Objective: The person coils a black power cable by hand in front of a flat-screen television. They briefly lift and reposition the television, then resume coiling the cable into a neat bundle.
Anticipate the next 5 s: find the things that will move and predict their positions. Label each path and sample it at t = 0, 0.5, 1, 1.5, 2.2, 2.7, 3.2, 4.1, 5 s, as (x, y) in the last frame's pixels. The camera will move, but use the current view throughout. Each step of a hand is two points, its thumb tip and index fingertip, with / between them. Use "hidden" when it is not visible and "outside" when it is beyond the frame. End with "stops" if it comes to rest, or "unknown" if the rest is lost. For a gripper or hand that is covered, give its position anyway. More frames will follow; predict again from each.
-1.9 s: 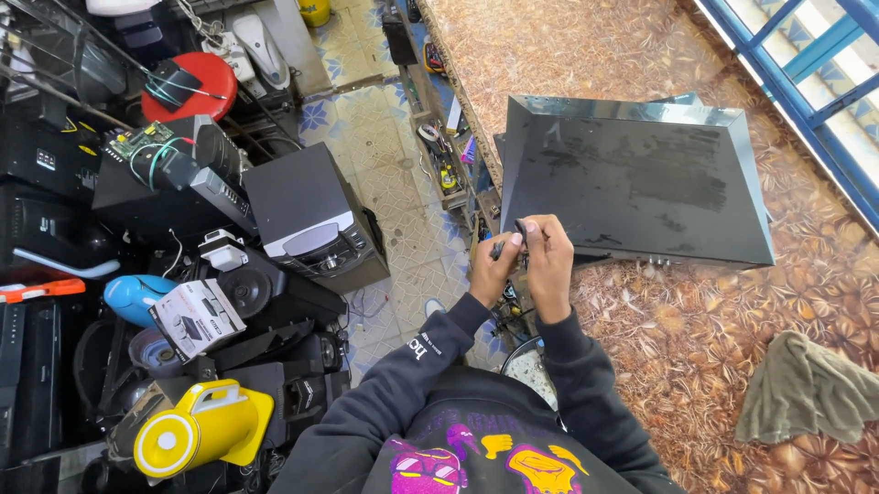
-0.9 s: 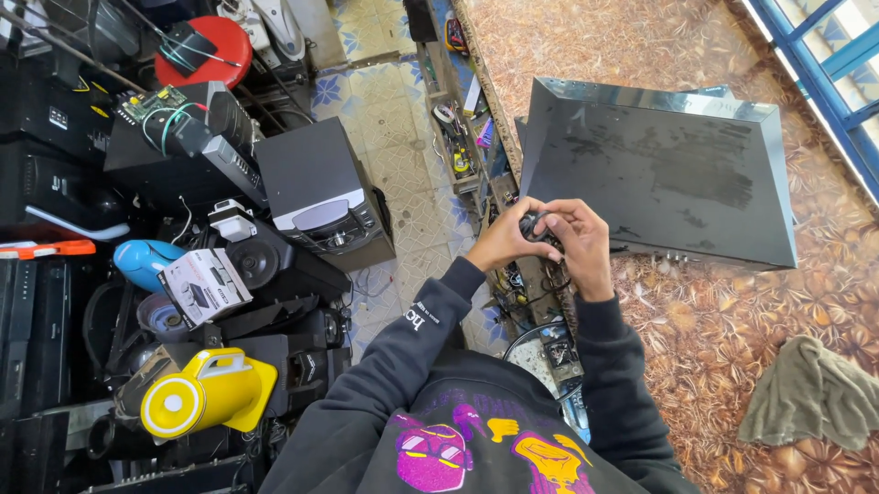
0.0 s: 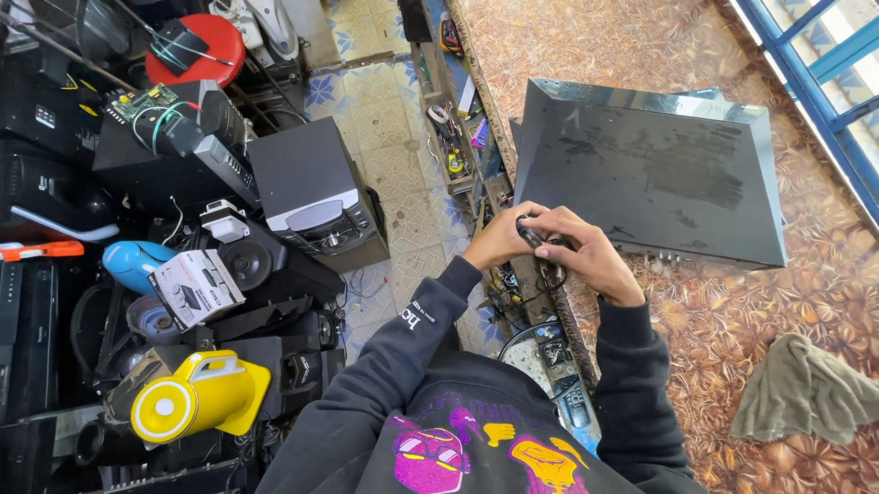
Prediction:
left hand: (554, 251)/(552, 215) (555, 241)/(553, 210) (549, 220)/(548, 218) (547, 225)/(545, 217) (550, 230)/(549, 218) (550, 237)/(549, 226) (544, 235)/(547, 218) (546, 231)/(547, 225) (547, 250)/(560, 211)
right hand: (532, 250)/(526, 227) (549, 218)/(557, 214) (555, 247)/(551, 210) (533, 244)/(543, 213) (548, 240)/(557, 238) (551, 230)/(563, 240) (552, 220)/(557, 225) (552, 244)/(548, 217) (547, 273)/(543, 242)

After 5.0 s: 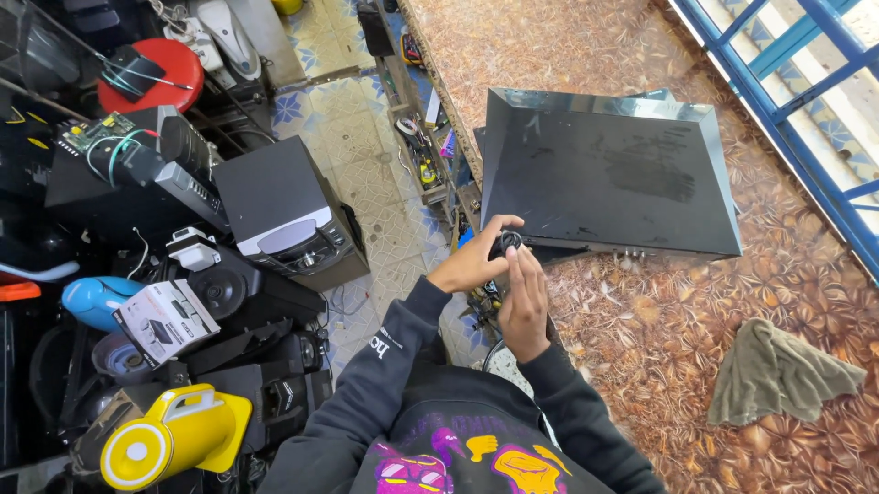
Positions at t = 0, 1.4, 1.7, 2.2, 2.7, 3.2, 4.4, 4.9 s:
black power cable: (507, 244) (503, 251) (501, 252) (499, 253) (495, 244) (489, 240) (494, 251) (497, 256)
left hand: (514, 260)/(523, 220) (499, 225)/(518, 223) (498, 231)/(516, 235) (515, 266)/(513, 241) (513, 246)/(501, 238) (502, 228)/(495, 237) (510, 231)/(498, 241) (520, 249)/(503, 250)
right hand: (517, 282)/(510, 252) (505, 258)/(505, 242) (502, 256)/(504, 239) (509, 255)/(511, 240) (495, 259)/(504, 224) (499, 250)/(505, 231) (495, 272)/(492, 281) (502, 274)/(498, 289)

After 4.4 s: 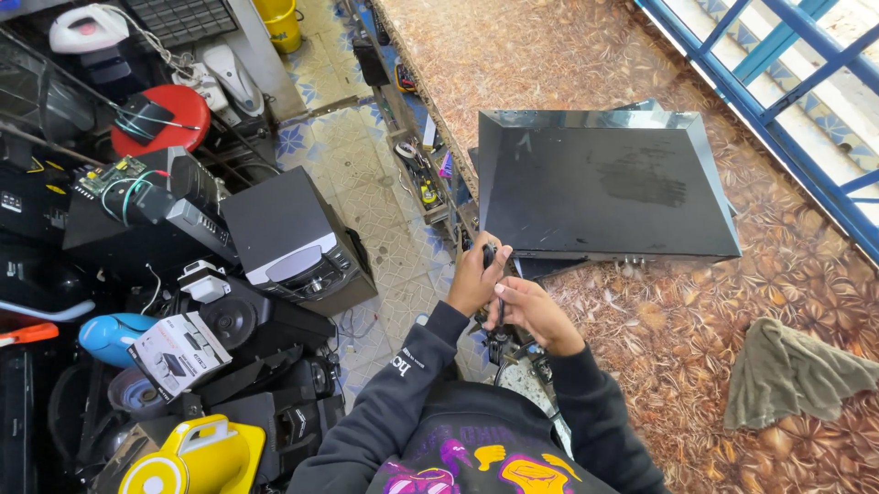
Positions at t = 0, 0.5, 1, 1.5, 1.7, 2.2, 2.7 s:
black power cable: (493, 265) (497, 269) (497, 269) (497, 283) stops
left hand: (508, 244)/(497, 255) (518, 261)/(502, 264) (513, 257)/(503, 262) (503, 274)/(516, 267) (498, 277)/(512, 274) (497, 275)/(508, 274) (508, 279)/(509, 280)
right hand: (496, 285)/(493, 294) (503, 287)/(500, 302) (504, 297)/(499, 313) (523, 284)/(511, 295) (523, 280)/(509, 291) (515, 281)/(515, 308) (505, 297)/(515, 329)

